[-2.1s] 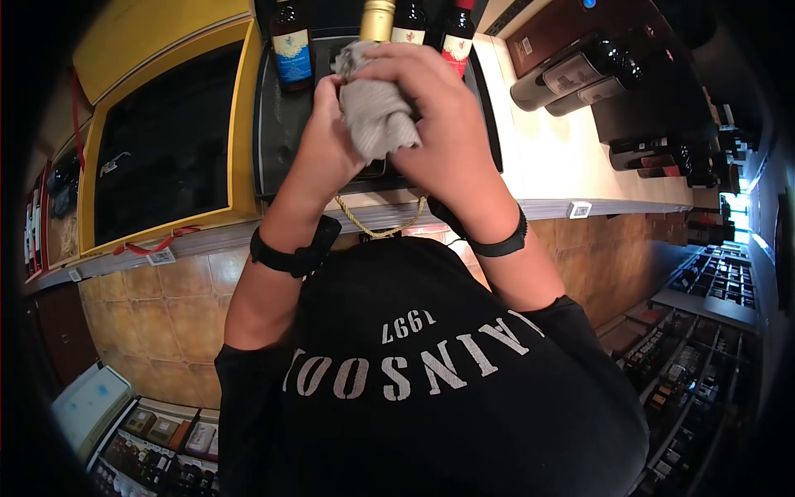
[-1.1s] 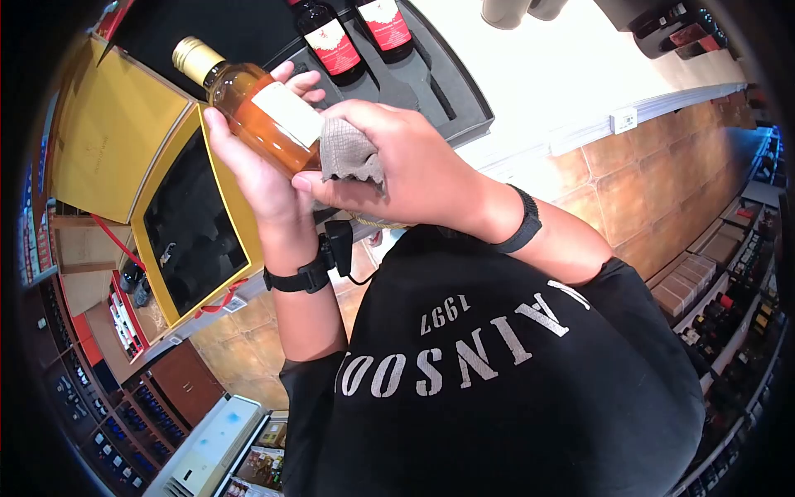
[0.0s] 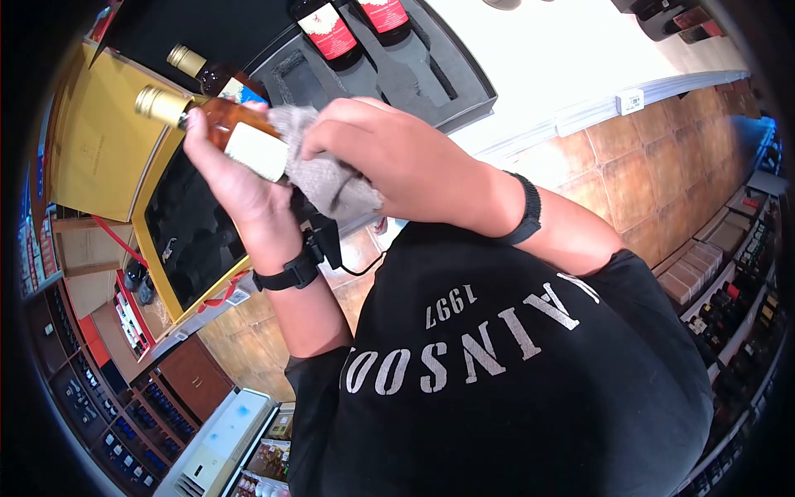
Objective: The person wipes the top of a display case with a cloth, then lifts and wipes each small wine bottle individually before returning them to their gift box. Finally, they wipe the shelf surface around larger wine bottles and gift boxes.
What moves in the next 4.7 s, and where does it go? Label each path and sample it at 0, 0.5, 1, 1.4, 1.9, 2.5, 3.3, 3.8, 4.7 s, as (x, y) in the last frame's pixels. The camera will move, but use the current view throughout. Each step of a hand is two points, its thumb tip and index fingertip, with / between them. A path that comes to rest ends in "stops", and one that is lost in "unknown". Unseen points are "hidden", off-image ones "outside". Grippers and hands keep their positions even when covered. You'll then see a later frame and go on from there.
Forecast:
grey cleaning cloth: (325, 171) (344, 146) (350, 116) (321, 225) (388, 116) (386, 126) (385, 133) stops
small amber wine bottle with gold cap and blue label: (234, 134) (241, 122) (259, 142) (251, 133) (186, 109) (257, 64) (274, 60) (272, 58) (270, 54)
left hand: (187, 118)/(228, 97) (172, 127)/(242, 77) (202, 120)/(249, 97) (200, 119)/(255, 106) (154, 80)/(156, 56) (244, 44)/(234, 47) (268, 41)/(256, 45) (266, 36)/(255, 43) (254, 42)/(221, 17)
right hand: (351, 177)/(316, 155) (306, 186)/(328, 133) (335, 121)/(332, 77) (332, 206)/(283, 188) (401, 117)/(391, 91) (397, 125)/(391, 96) (408, 122)/(389, 98) stops

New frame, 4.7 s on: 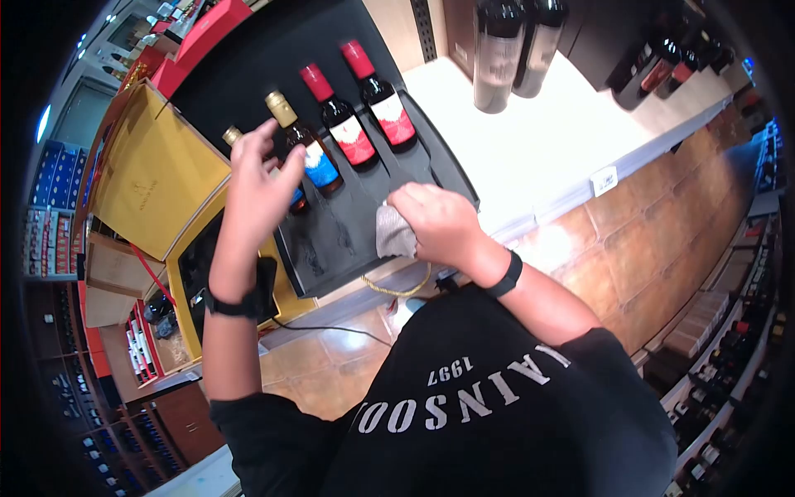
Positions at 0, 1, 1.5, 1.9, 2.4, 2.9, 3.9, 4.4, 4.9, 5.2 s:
small amber wine bottle with gold cap and blue label: (311, 153) (311, 153) (311, 153) (311, 153) (311, 153) (299, 146) stops
left hand: (300, 149)/(274, 119) (370, 243)/(357, 220) (367, 244)/(354, 221) (367, 245)/(363, 221) (332, 186)/(306, 183) (331, 152)/(310, 179) (327, 153)/(294, 171) (363, 133)/(319, 139) (368, 127)/(323, 134) (367, 129)/(325, 133)
right hand: (414, 223)/(396, 206) (384, 233)/(380, 208) (384, 228)/(383, 206) (402, 233)/(388, 207) (416, 236)/(397, 212) (412, 232)/(403, 215) (411, 230)/(403, 218) (410, 232)/(401, 218) (409, 231)/(407, 220) (412, 231)/(408, 222)

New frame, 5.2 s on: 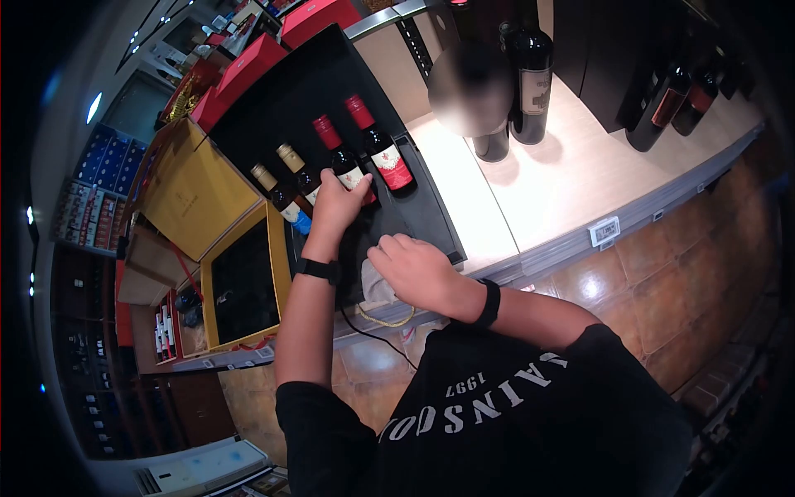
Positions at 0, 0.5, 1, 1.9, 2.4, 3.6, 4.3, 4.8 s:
grey cleaning cloth: (375, 283) (376, 274) (346, 216) (313, 274) (346, 301) (300, 206) (331, 272) (350, 220)
small red wine bottle with red cap and red label: (347, 168) (307, 204) (327, 249) (323, 234) (338, 244) (318, 252) (316, 221) (309, 223)
left hand: (370, 175)/(337, 175) (307, 198)/(317, 192) (295, 234)/(340, 227) (306, 226)/(336, 226) (316, 227)/(347, 232) (288, 231)/(322, 214) (285, 206)/(325, 203) (278, 197)/(313, 191)
right hand: (392, 271)/(387, 263) (393, 269)/(371, 248) (350, 224)/(351, 193) (331, 294)/(304, 259) (357, 320)/(339, 289) (305, 218)/(312, 191) (348, 302)/(317, 286) (362, 228)/(354, 185)

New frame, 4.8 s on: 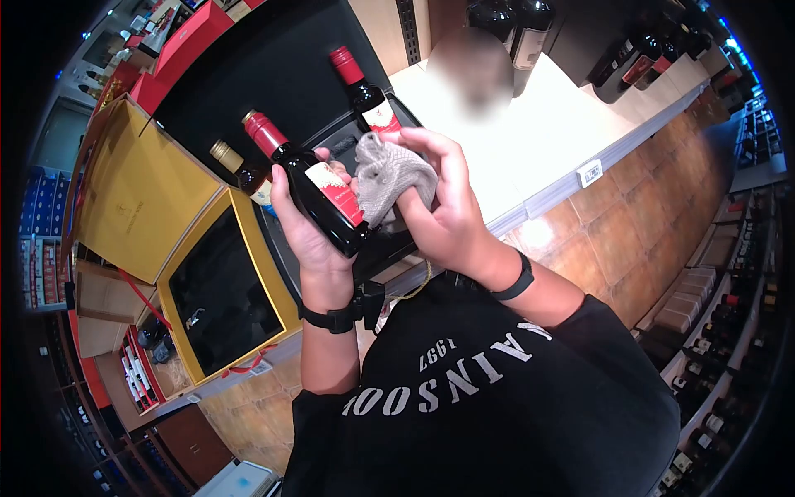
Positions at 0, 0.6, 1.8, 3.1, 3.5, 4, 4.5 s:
grey cleaning cloth: (393, 178) (362, 207) (410, 172) (396, 239) (382, 257) (382, 264) (380, 154)
left hand: (270, 167)/(317, 154) (279, 171)/(327, 161) (267, 172)/(320, 144) (268, 163)/(321, 139) (267, 169)/(322, 137) (268, 179)/(328, 155) (266, 183)/(318, 159)
right hand: (405, 186)/(398, 134) (388, 242)/(341, 228) (421, 173)/(412, 127) (395, 245)/(388, 219) (371, 258)/(378, 214) (368, 254)/(363, 238) (390, 138)/(383, 123)

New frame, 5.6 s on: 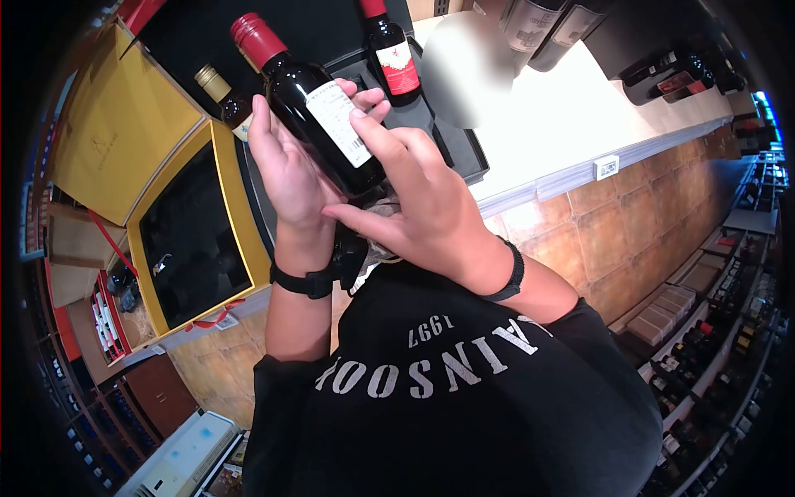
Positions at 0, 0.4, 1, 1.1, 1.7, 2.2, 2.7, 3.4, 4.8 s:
grey cleaning cloth: (383, 214) (400, 202) (423, 203) (426, 201) (423, 191) (423, 194) (426, 197) (423, 198) (422, 206)
small red wine bottle with red cap and red label: (319, 118) (338, 108) (352, 96) (357, 92) (337, 56) (345, 66) (343, 79) (335, 73) (330, 68)
left hand: (251, 106)/(327, 76) (302, 93)/(304, 60) (341, 86)/(296, 60) (350, 81)/(299, 55) (364, 58)/(301, 31) (366, 70)/(310, 41) (364, 82)/(318, 52) (353, 73)/(309, 54) (346, 71)/(293, 49)
right hand: (345, 213)/(360, 118) (359, 181)/(383, 98) (394, 138)/(380, 96) (392, 134)/(383, 99) (397, 139)/(415, 158) (397, 146)/(419, 160) (399, 153)/(422, 165) (402, 156)/(427, 167) (399, 166)/(414, 174)

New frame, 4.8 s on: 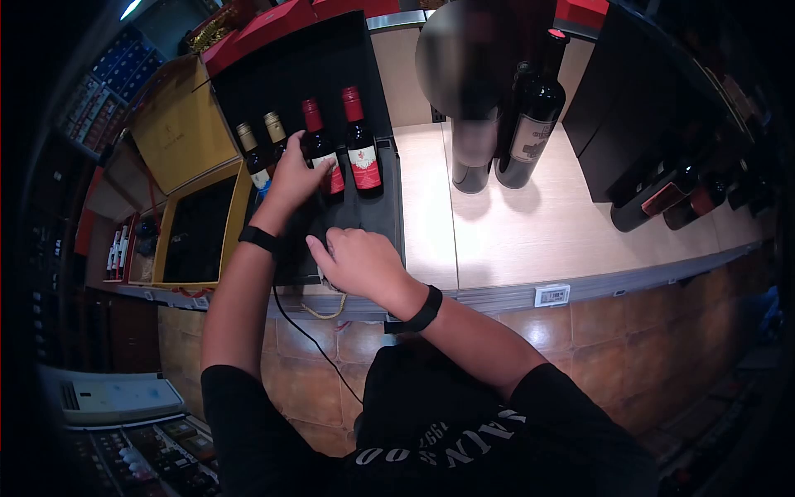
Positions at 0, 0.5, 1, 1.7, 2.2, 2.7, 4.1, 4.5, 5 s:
grey cleaning cloth: (328, 276) (326, 270) (331, 276) (324, 282) (337, 232) (256, 224) (338, 230) (238, 211) (317, 212)
small red wine bottle with red cap and red label: (360, 152) (359, 147) (372, 143) (297, 185) (276, 236) (283, 224) (271, 217) (269, 223) (260, 233)
left hand: (330, 159)/(303, 131) (365, 155)/(335, 124) (378, 153)/(353, 136) (256, 176)/(285, 170) (235, 213)/(265, 210) (245, 200)/(279, 190) (230, 204)/(242, 200) (227, 204)/(242, 183) (214, 231)/(224, 198)
right hand: (314, 241)/(337, 252) (318, 239)/(338, 253) (316, 243)/(337, 251) (316, 299)/(320, 254) (322, 204)/(330, 185) (266, 240)/(244, 210) (344, 179)/(335, 181) (257, 231)/(228, 212) (316, 207)/(313, 183)

